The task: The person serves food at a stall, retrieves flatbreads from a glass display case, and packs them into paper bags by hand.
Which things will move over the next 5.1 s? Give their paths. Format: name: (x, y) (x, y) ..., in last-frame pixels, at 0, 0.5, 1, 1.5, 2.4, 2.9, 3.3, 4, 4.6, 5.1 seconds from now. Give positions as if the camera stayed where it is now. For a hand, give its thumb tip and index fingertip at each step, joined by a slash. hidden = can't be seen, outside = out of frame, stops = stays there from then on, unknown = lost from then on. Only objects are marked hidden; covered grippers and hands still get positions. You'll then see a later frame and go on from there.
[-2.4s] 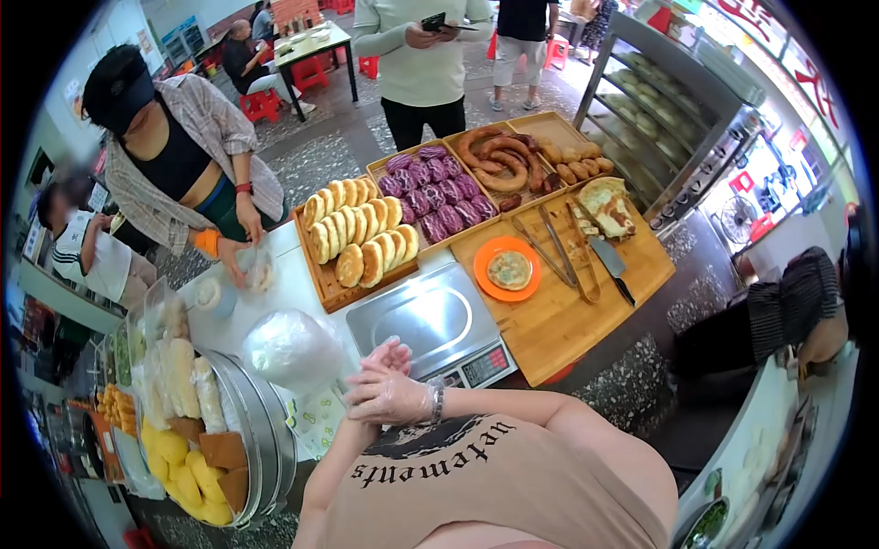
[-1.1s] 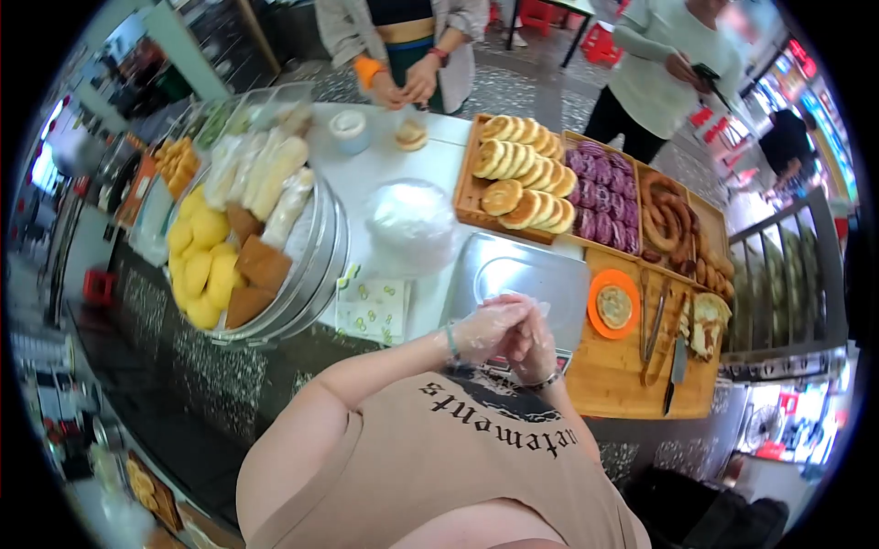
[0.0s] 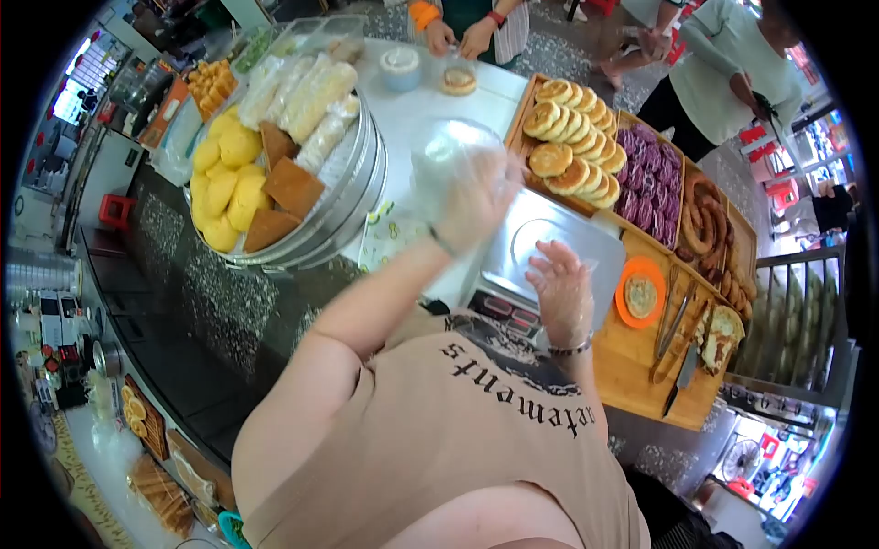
puffy clear plastic bag: (450, 158) (438, 164) (424, 145) (422, 140) (422, 140) (409, 127) (424, 147) (409, 138) (415, 132) (422, 131)
left hand: (518, 183)/(510, 164) (444, 134)/(438, 117) (423, 158)/(407, 108) (507, 242)/(516, 219) (508, 277)/(509, 272) (393, 123)/(388, 105) (429, 126)/(424, 112) (429, 128)/(427, 111) (419, 146)/(416, 117) (448, 121)/(449, 118)
right hand: (584, 261)/(553, 245) (554, 252)/(534, 244) (552, 248)/(532, 241) (495, 237)/(483, 224) (483, 276)/(482, 277) (436, 131)/(452, 97) (431, 105)/(448, 86) (394, 98)/(401, 102) (397, 109)/(405, 108) (406, 115)/(411, 111)

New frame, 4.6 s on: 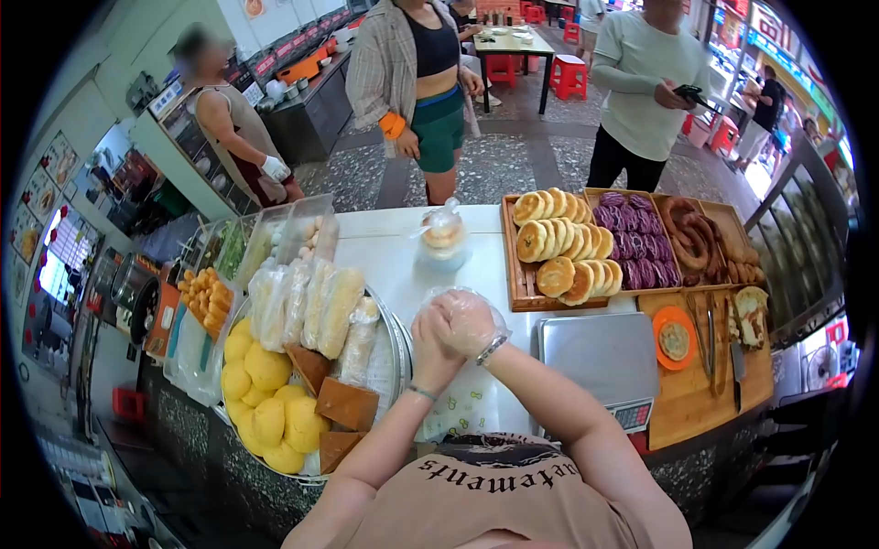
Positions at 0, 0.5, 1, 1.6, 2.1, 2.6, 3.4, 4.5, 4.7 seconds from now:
left hand: (463, 338)/(449, 312) (486, 310)/(483, 306) (484, 314)/(481, 307) (486, 318)/(484, 309) (483, 317)/(482, 308) (483, 318)/(482, 310) (612, 422)/(622, 422) (773, 424)/(773, 413) (786, 393)/(784, 378)
right hand: (434, 314)/(439, 309) (441, 315)/(443, 308) (441, 322)/(443, 313) (444, 331)/(446, 318) (444, 335)/(447, 319) (444, 333)/(447, 321) (590, 421)/(568, 448) (789, 436)/(791, 427) (791, 427)/(799, 411)

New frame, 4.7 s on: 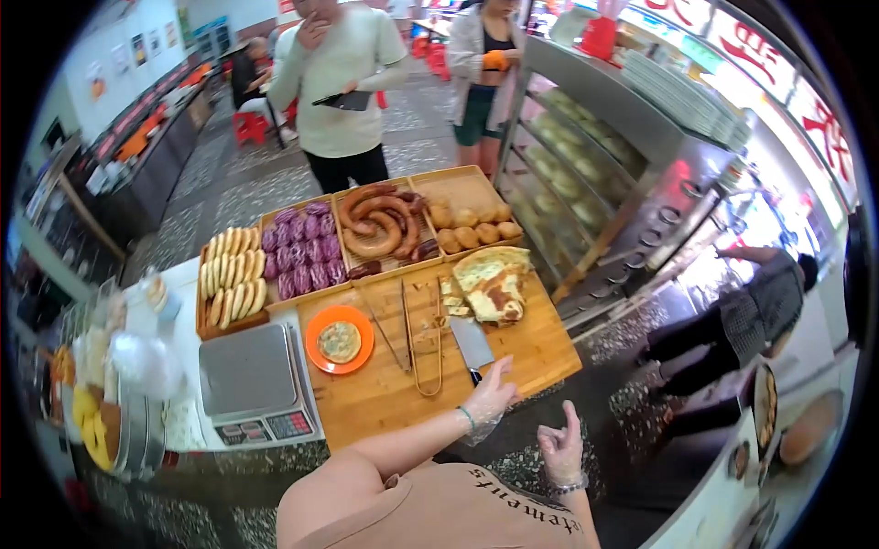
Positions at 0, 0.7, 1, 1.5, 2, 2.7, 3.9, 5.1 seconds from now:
left hand: (515, 387)/(511, 363) (688, 367)/(696, 357) (688, 339)/(692, 330) (691, 301)/(691, 294) (705, 282)/(703, 279) (697, 266)/(695, 258) (745, 195)/(745, 187) (739, 184)/(737, 179)
right hand: (539, 439)/(564, 409) (678, 371)/(674, 363) (677, 346)/(677, 343) (686, 294)/(682, 304) (710, 275)/(704, 282) (699, 262)/(696, 270) (700, 220)/(698, 212) (677, 204)/(672, 198)

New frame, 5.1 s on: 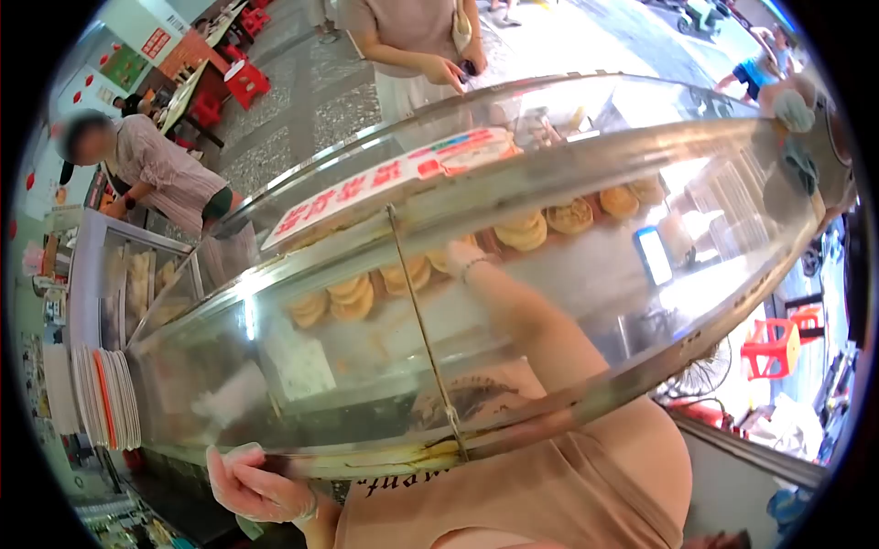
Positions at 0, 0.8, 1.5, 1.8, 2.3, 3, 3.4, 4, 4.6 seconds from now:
left hand: (231, 466)/(204, 445) (297, 459)/(289, 442) (299, 470)/(293, 449) (299, 471)/(294, 452) (295, 465)/(294, 455) (296, 454)/(294, 451) (295, 458)/(293, 450) (304, 456)/(295, 449) (300, 471)/(295, 457)
right hand: (441, 246)/(441, 225) (529, 211)/(531, 195) (491, 209)/(504, 187) (495, 213)/(508, 192) (493, 224)/(508, 203) (499, 236)/(515, 217) (503, 235)/(520, 212) (303, 322)/(302, 300) (395, 283)/(394, 282)

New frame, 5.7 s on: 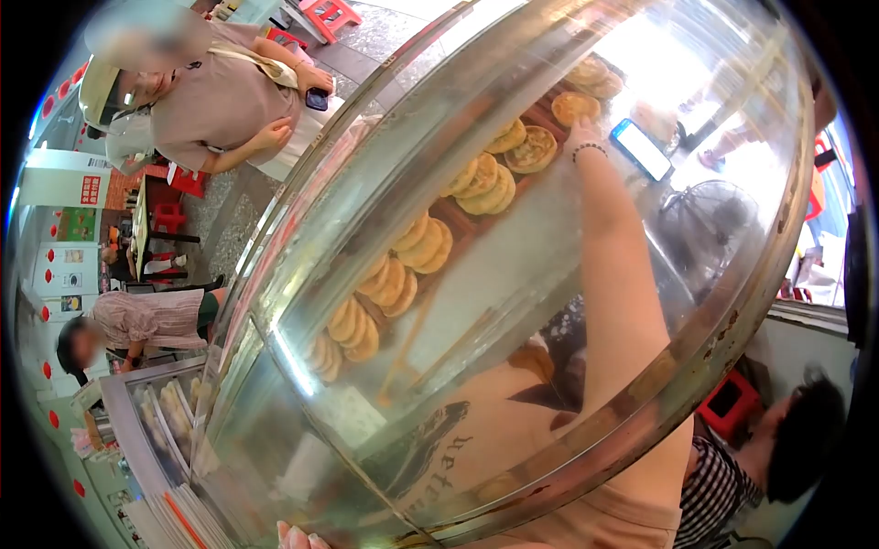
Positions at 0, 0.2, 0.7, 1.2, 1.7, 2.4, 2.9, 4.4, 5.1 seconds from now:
left hand: (323, 548)/(315, 534) (325, 548)/(314, 535) (321, 537)/(314, 536) outside outside/(258, 539) outside/(255, 539) outside/(256, 535) (266, 536)/(245, 530) (263, 537)/(246, 531)
right hand: (574, 143)/(578, 121) (570, 133)/(574, 113) (490, 144)/(480, 128) (445, 369)/(440, 352) (469, 331)/(459, 319) (463, 328)/(455, 313) (337, 392)/(322, 383) (318, 361)/(308, 339) (344, 439)/(340, 433)

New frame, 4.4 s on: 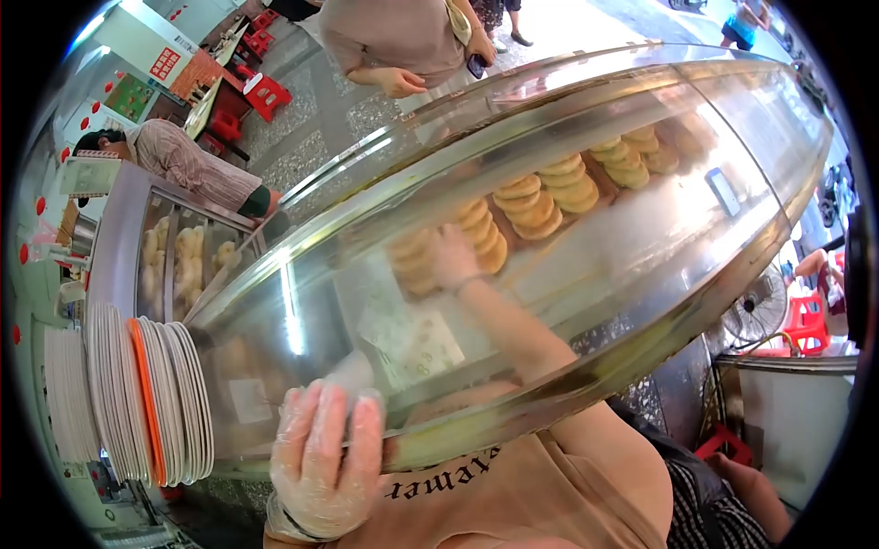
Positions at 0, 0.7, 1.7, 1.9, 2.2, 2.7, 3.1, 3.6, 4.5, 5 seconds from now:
left hand: (379, 431)/(362, 398) (374, 433)/(361, 402) (469, 453)/(398, 388) (429, 442)/(381, 378) (437, 442)/(381, 378) (436, 442)/(385, 385) (418, 445)/(378, 392) (411, 440)/(382, 390) (403, 443)/(377, 387) (400, 449)/(372, 391)
right hand: (436, 256)/(434, 230) (449, 348)/(442, 342) (620, 177)/(625, 155) (598, 187)/(602, 167) (520, 227)/(524, 206) (426, 287)/(406, 272) (430, 291)/(410, 272) (454, 292)/(435, 264) (524, 188)/(546, 158) (537, 219)/(546, 185)

